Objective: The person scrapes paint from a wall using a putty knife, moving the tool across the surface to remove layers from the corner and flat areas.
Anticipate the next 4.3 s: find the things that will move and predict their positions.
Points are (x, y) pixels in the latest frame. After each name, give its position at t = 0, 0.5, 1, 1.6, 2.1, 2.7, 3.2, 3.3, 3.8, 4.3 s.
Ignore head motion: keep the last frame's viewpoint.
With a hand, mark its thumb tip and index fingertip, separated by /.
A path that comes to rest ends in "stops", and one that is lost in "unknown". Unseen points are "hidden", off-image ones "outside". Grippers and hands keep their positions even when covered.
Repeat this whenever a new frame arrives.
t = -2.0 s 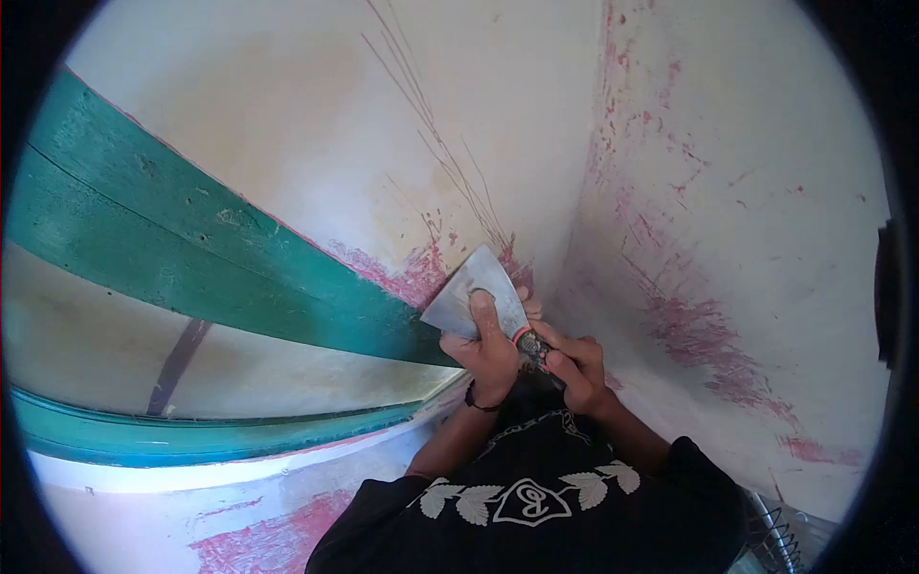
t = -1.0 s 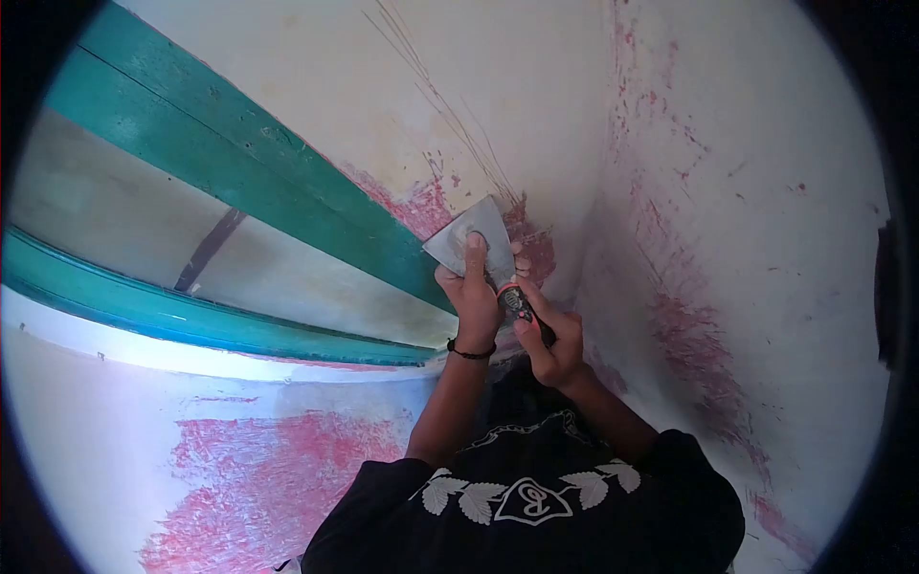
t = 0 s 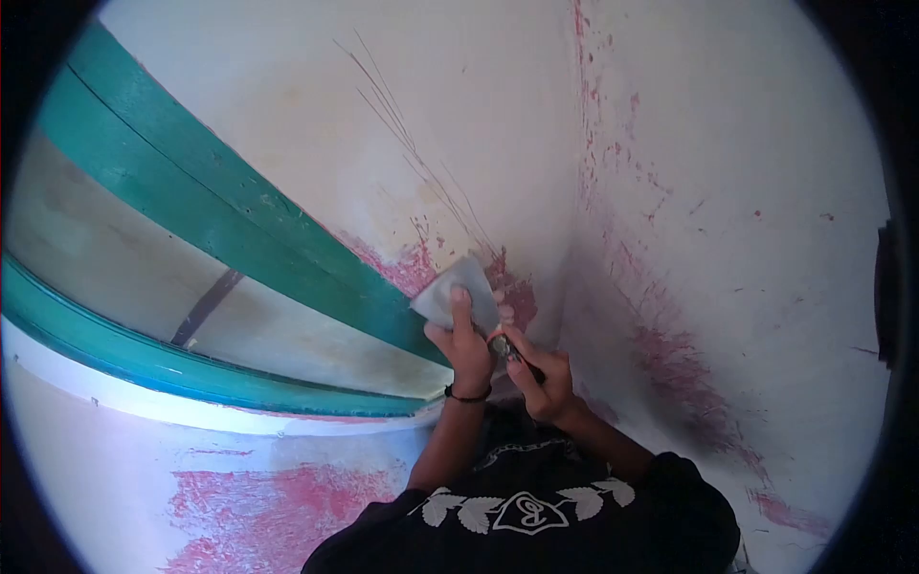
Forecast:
metal putty knife with black and orange handle: (480, 314) (477, 317) (475, 305) (485, 311) (488, 312) (478, 289) (485, 316) stops
left hand: (457, 288)/(476, 284) (459, 290)/(474, 290) (449, 279)/(459, 273) (457, 281)/(476, 280) (464, 284)/(479, 283) (447, 257)/(457, 251) (468, 291)/(480, 290) stops
right hand: (514, 360)/(507, 322) (515, 370)/(505, 333) (517, 354)/(507, 316) (521, 358)/(513, 321) (525, 361)/(515, 325) (518, 341)/(509, 298) (520, 365)/(512, 329) stops

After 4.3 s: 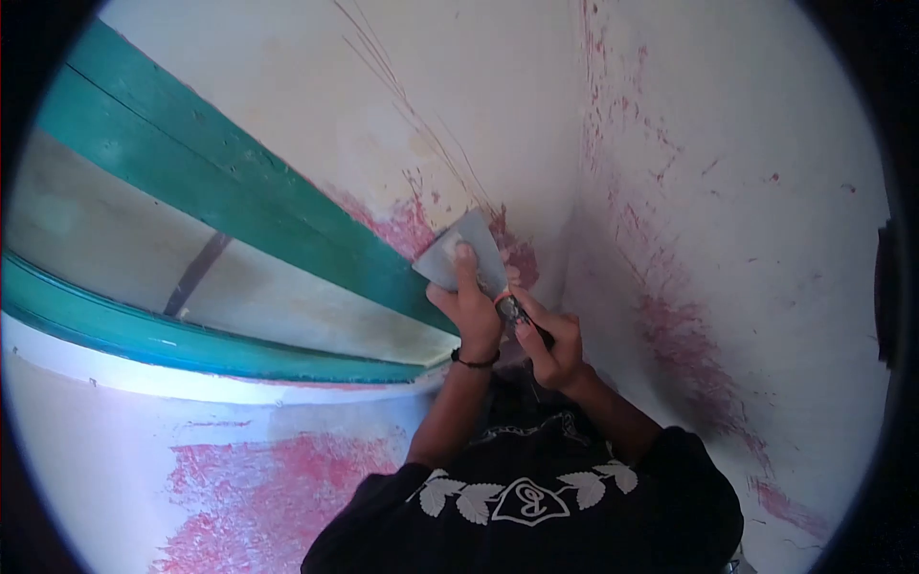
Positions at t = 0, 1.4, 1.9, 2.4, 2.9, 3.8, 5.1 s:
metal putty knife with black and orange handle: (487, 276) (481, 271) (485, 265) (479, 263) (478, 270) (458, 242) (470, 289)
left hand: (464, 247)/(477, 244) (457, 239)/(467, 235) (458, 236)/(467, 229) (451, 234)/(464, 228) (454, 242)/(465, 237) (426, 211)/(442, 205) (449, 257)/(460, 252)
right hand: (525, 327)/(517, 290) (516, 322)/(506, 286) (522, 314)/(514, 277) (517, 317)/(508, 278) (517, 323)/(508, 286) (507, 302)/(493, 261) (500, 341)/(495, 302)

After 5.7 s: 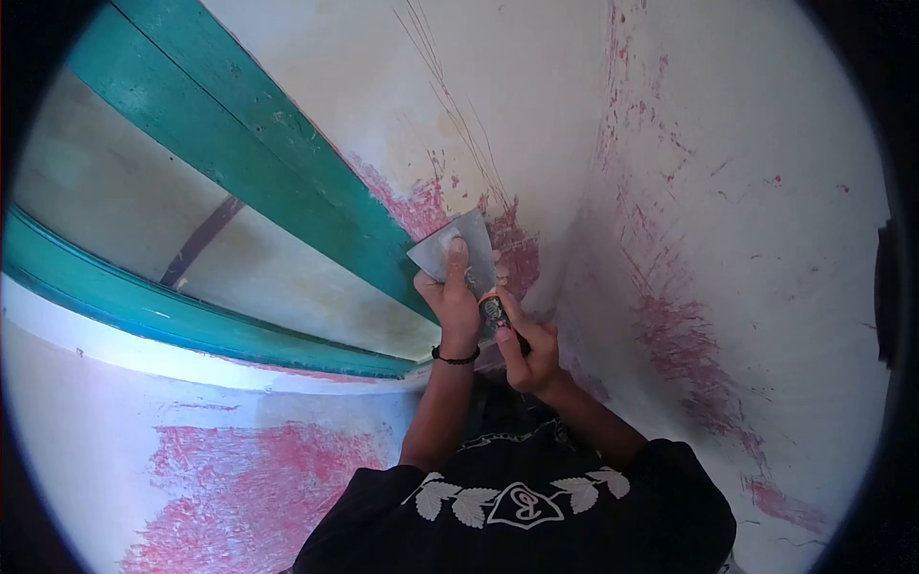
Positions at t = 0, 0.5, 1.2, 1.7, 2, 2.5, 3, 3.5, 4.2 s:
metal putty knife with black and orange handle: (478, 273) (472, 234) (483, 263) (471, 265) (466, 270) (466, 273) (451, 241) (453, 247) (449, 271)
left hand: (459, 240)/(470, 238) (442, 203)/(451, 197) (459, 232)/(476, 232) (448, 236)/(466, 234) (444, 241)/(462, 239) (441, 244)/(459, 240) (419, 208)/(438, 205) (423, 212)/(446, 211) (429, 231)/(445, 234)
right hand: (505, 329)/(502, 290) (511, 293)/(503, 253) (517, 311)/(509, 273) (507, 322)/(500, 281) (496, 328)/(494, 285) (497, 327)/(494, 285) (494, 300)/(486, 259) (490, 308)/(482, 265) (477, 336)/(472, 290)

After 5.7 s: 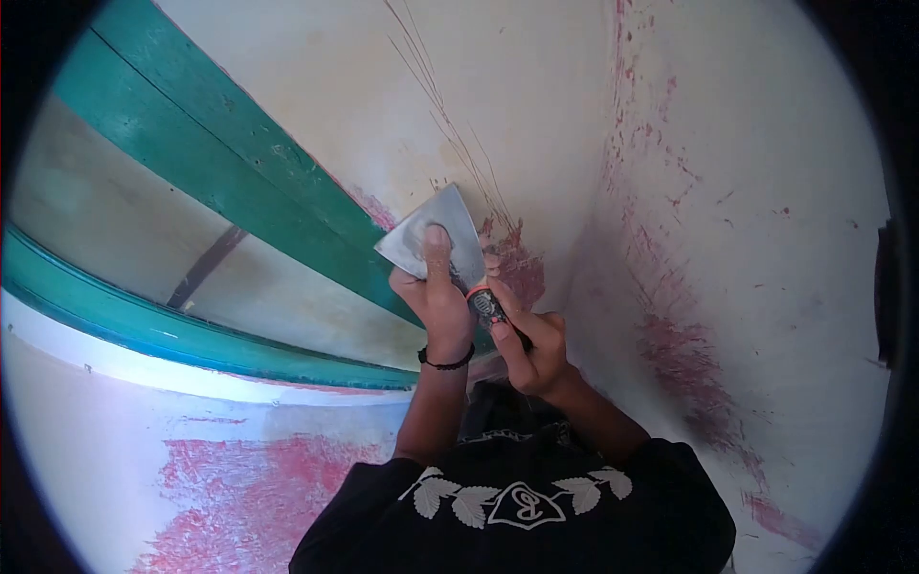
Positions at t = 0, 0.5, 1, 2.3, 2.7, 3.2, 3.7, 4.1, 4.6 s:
metal putty knife with black and orange handle: (462, 264) (461, 260) (477, 302) (479, 299) (477, 292) (480, 300) (491, 304) (501, 311) (557, 341)
left hand: (436, 234)/(451, 230) (433, 229)/(449, 224) (455, 273)/(470, 268) (459, 276)/(478, 269) (457, 265)/(478, 254) (462, 269)/(478, 253) (477, 276)/(489, 266) (492, 289)/(512, 293) (545, 325)/(553, 328)
right hand: (505, 328)/(496, 288) (507, 314)/(497, 272) (507, 350)/(502, 313) (490, 350)/(497, 312) (491, 340)/(499, 299) (493, 347)/(502, 305) (504, 343)/(512, 308) (516, 350)/(522, 317) (559, 378)/(577, 358)

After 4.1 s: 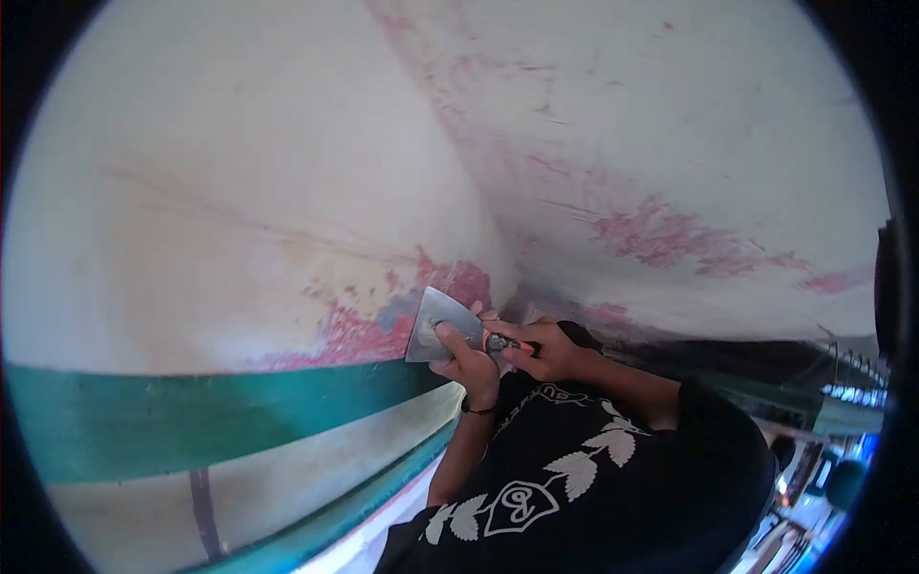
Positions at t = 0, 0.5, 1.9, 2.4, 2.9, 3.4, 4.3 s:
metal putty knife with black and orange handle: (465, 334) (533, 310) (565, 308) (496, 292) (491, 284) (499, 294) (501, 295)
left hand: (441, 324)/(461, 309) (512, 305)/(520, 301) (542, 295)/(548, 288) (477, 282)/(484, 281) (470, 271)/(481, 265) (480, 279)/(483, 281) (479, 280)/(490, 276)
right hand: (507, 354)/(488, 323) (563, 338)/(562, 310) (604, 321)/(593, 297) (525, 311)/(513, 282) (522, 309)/(509, 279) (528, 315)/(516, 286) (533, 313)/(521, 281)

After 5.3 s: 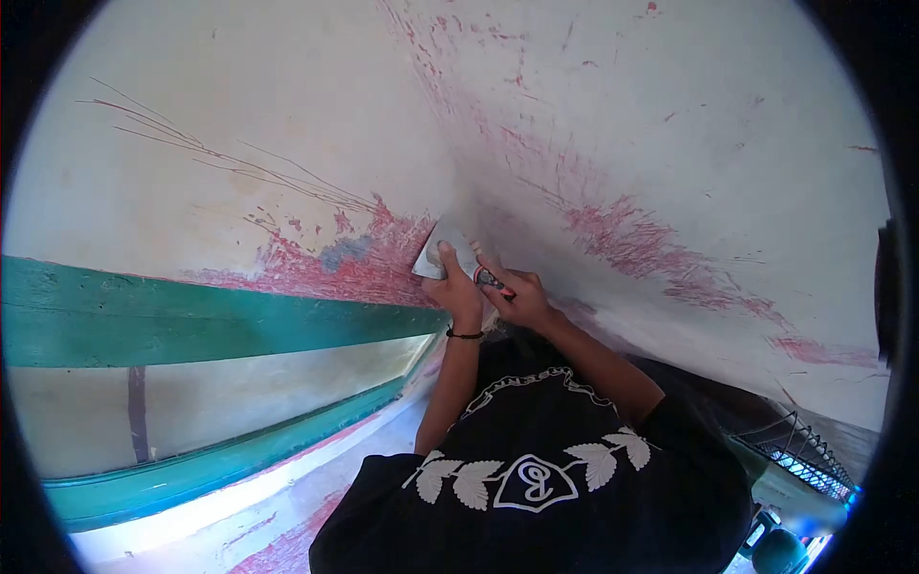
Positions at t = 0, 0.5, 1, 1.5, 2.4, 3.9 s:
metal putty knife with black and orange handle: (464, 263) (454, 246) (459, 261) (453, 240) (466, 262) (464, 256)
left hand: (444, 241)/(453, 238) (439, 228)/(453, 227) (450, 241)/(460, 241) (442, 218)/(450, 218) (455, 239)/(463, 239) (450, 235)/(449, 234)
right hand: (488, 289)/(484, 256) (475, 276)/(474, 240) (482, 288)/(478, 256) (476, 272)/(472, 234) (487, 290)/(483, 256) (488, 281)/(483, 247)

